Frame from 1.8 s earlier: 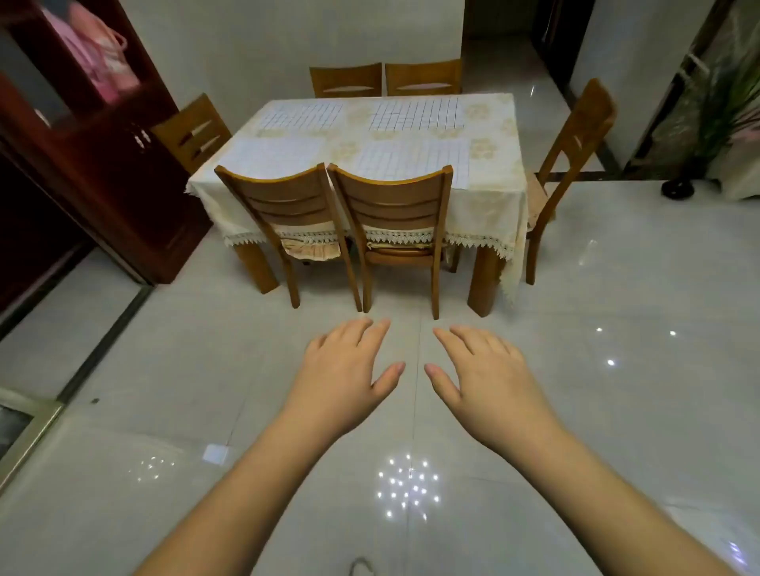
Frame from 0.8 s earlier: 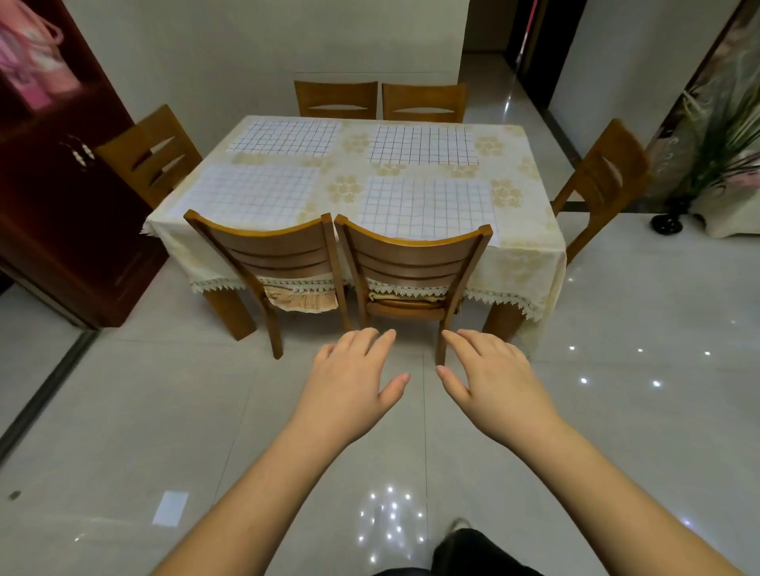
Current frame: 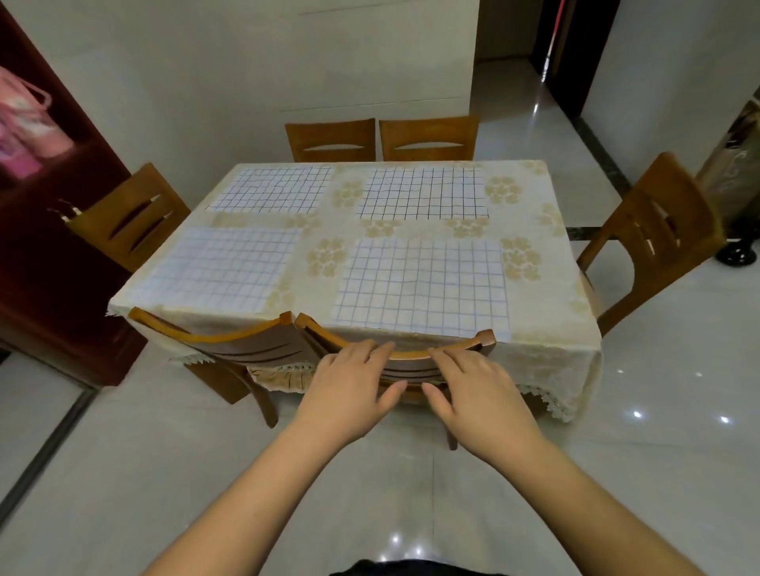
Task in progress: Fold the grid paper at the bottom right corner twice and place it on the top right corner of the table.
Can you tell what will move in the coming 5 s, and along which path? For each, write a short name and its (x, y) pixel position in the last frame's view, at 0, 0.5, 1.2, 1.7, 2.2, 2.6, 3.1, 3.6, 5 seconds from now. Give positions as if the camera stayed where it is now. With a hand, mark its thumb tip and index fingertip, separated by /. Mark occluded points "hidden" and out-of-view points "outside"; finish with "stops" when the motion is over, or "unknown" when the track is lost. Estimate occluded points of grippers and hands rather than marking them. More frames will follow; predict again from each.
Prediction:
white grid-patterned sheet: (423, 285) (423, 285) (423, 285) (423, 285) (423, 285) (422, 284) (422, 279) (424, 271) (461, 282)
left hand: (406, 376)/(394, 333) (380, 296)/(377, 273) (402, 284)/(402, 270) (393, 282)/(389, 274) (361, 282)/(353, 271) (348, 278)/(337, 281) (356, 267)/(351, 272) (374, 245)/(381, 234) (440, 275)/(443, 266)
right hand: (422, 381)/(429, 347) (393, 294)/(401, 274) (425, 281)/(429, 270) (415, 292)/(420, 279) (408, 298)/(412, 283) (409, 301)/(412, 286) (410, 301)/(413, 287) (413, 302)/(413, 286) (477, 269)/(483, 266)

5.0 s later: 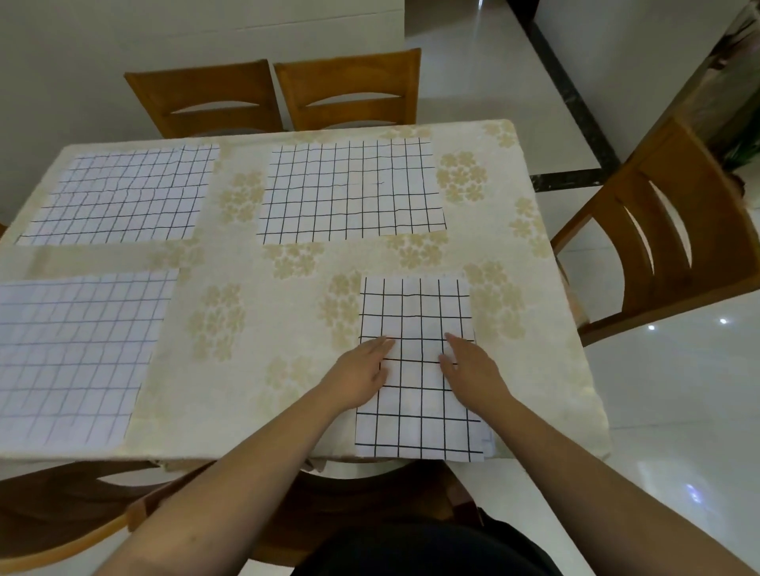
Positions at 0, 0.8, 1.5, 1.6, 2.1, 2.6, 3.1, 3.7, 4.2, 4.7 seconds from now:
left hand: (387, 364)/(390, 338) (402, 378)/(393, 341) (362, 362)/(345, 339) (365, 363)/(352, 336) (381, 408)/(366, 373) (387, 423)/(372, 389) (363, 382)/(362, 363) (357, 353)/(356, 357) (362, 352)/(355, 350) (354, 346)/(345, 328)
right hand: (441, 353)/(448, 334) (430, 371)/(434, 351) (444, 364)/(448, 337) (438, 366)/(440, 338) (388, 360)/(375, 337) (372, 350)/(360, 328) (402, 338)/(393, 320) (474, 355)/(481, 352) (471, 354)/(480, 351) (470, 341)/(475, 325)

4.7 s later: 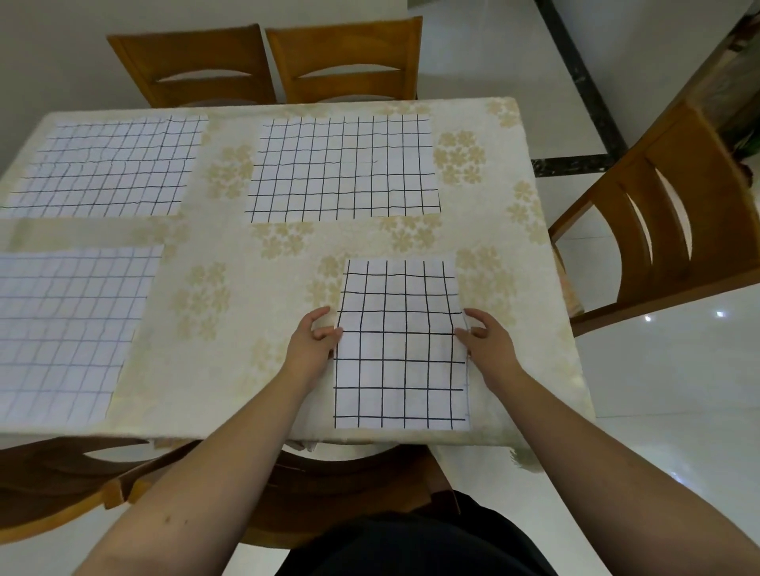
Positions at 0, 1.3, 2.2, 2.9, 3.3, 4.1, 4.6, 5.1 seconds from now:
white grid-patterned sheet: (400, 338) (358, 335) (367, 360) (369, 354) (370, 355) (381, 355) (400, 353) (402, 352)
left hand: (339, 330)/(332, 311) (284, 309)/(278, 310) (307, 315)/(310, 311) (299, 353)/(302, 357) (311, 363)/(309, 373) (358, 355)/(352, 348) (380, 352)/(381, 349) (366, 353)/(367, 349)
right hand: (458, 328)/(464, 312) (434, 318)/(437, 323) (434, 320)/(428, 311) (376, 382)/(372, 354) (382, 375)/(370, 343) (403, 356)/(394, 336) (453, 338)/(449, 322) (440, 327)/(435, 319)

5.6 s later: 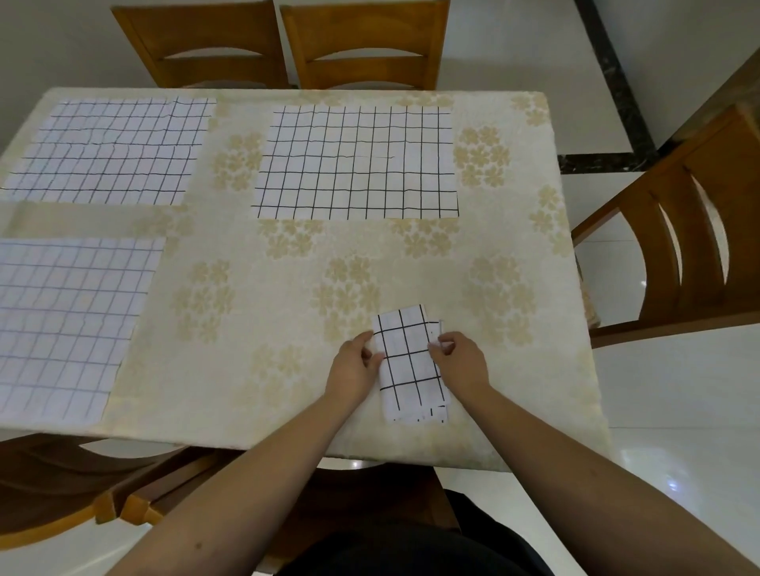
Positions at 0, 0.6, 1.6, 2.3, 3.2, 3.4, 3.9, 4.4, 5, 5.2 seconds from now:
white grid-patterned sheet: (410, 363) (414, 371) (420, 377) (418, 376) (419, 377) (416, 376) (418, 379) (417, 377) (418, 388) (417, 389)
left hand: (381, 351)/(369, 329) (385, 353)/(371, 324) (413, 378)/(418, 347) (417, 390)/(423, 356) (405, 402)/(404, 361) (400, 406)/(397, 363) (400, 406)/(396, 365) (397, 357)/(403, 350) (409, 334)/(394, 328) (397, 339)/(387, 337)
right hand: (432, 343)/(439, 339) (437, 359)/(440, 362) (441, 376)/(447, 376) (445, 374)/(448, 366) (435, 372)/(445, 344) (429, 360)/(439, 335) (409, 349)/(407, 316) (445, 350)/(443, 336) (464, 398)/(460, 403) (465, 396)/(460, 399)

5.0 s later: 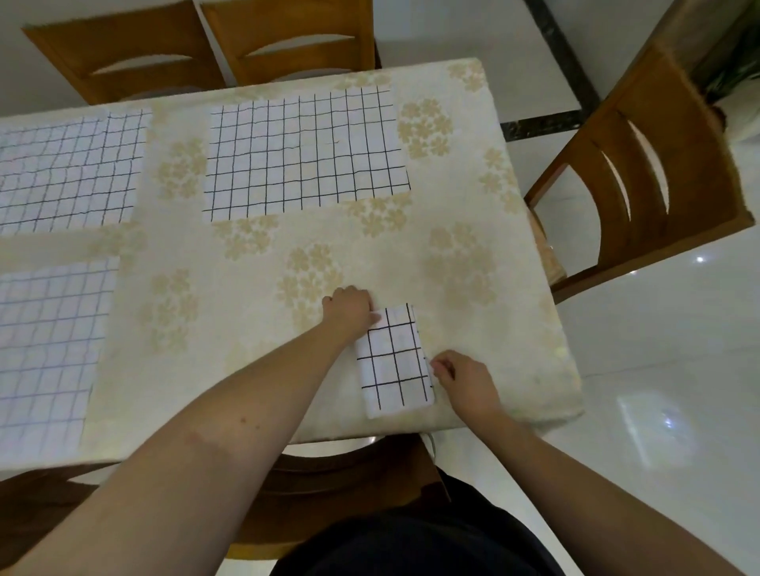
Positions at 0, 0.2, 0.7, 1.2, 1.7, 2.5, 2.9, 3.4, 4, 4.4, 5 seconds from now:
white grid-patterned sheet: (393, 361) (391, 361) (360, 383) (348, 359) (369, 362) (413, 414) (476, 447) (631, 524) outside outside outside
left hand: (377, 311)/(363, 308) (366, 317)/(355, 317) (325, 355)/(321, 355) (301, 351)/(300, 353) (326, 364)/(327, 350) (363, 381)/(355, 388) (426, 392)/(425, 402) (573, 454)/(561, 462) (748, 514)/(743, 526) outside outside
right hand: (436, 362)/(434, 368) (437, 360)/(433, 364) (393, 349)/(392, 347) (391, 347)/(382, 353) (414, 364)/(411, 361) (469, 423)/(468, 429) (539, 480)/(533, 478) (706, 564)/outside outside outside outside

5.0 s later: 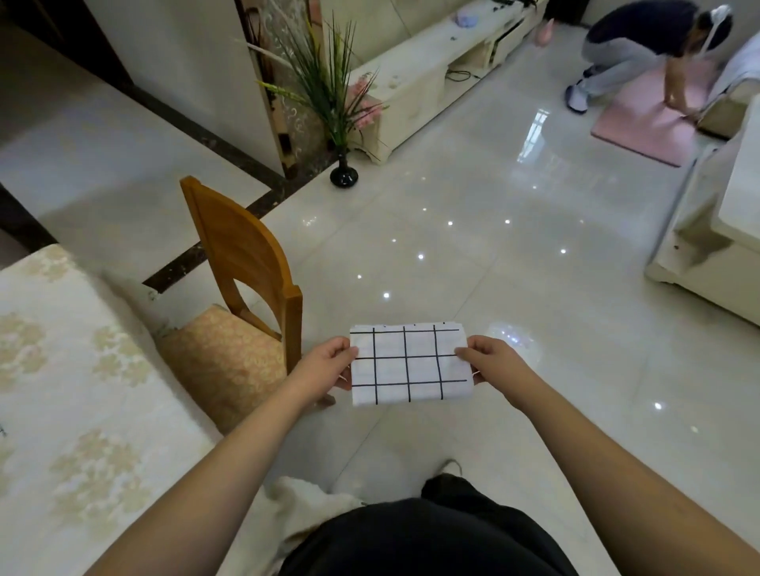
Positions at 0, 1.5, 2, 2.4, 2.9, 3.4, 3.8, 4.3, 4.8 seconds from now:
white grid-patterned sheet: (411, 363) (349, 166) (302, 146) (265, 121) (219, 118) (148, 129) (112, 146) (65, 163) (39, 181)
left hand: (356, 349)/(362, 354) (310, 166)/(315, 173) (265, 148)/(272, 159) (232, 130)/(238, 133) (188, 128)/(196, 130) (115, 148)/(126, 150) (86, 170)/(97, 170) (55, 186)/(66, 187) (35, 203)/(48, 203)
right hand: (458, 352)/(456, 360) (380, 154)/(382, 158) (326, 131)/(330, 137) (278, 104)/(283, 109) (227, 101)/(230, 107) (154, 110)/(158, 109) (113, 126)/(120, 127) (51, 146)/(58, 148) (16, 166)/(25, 167)

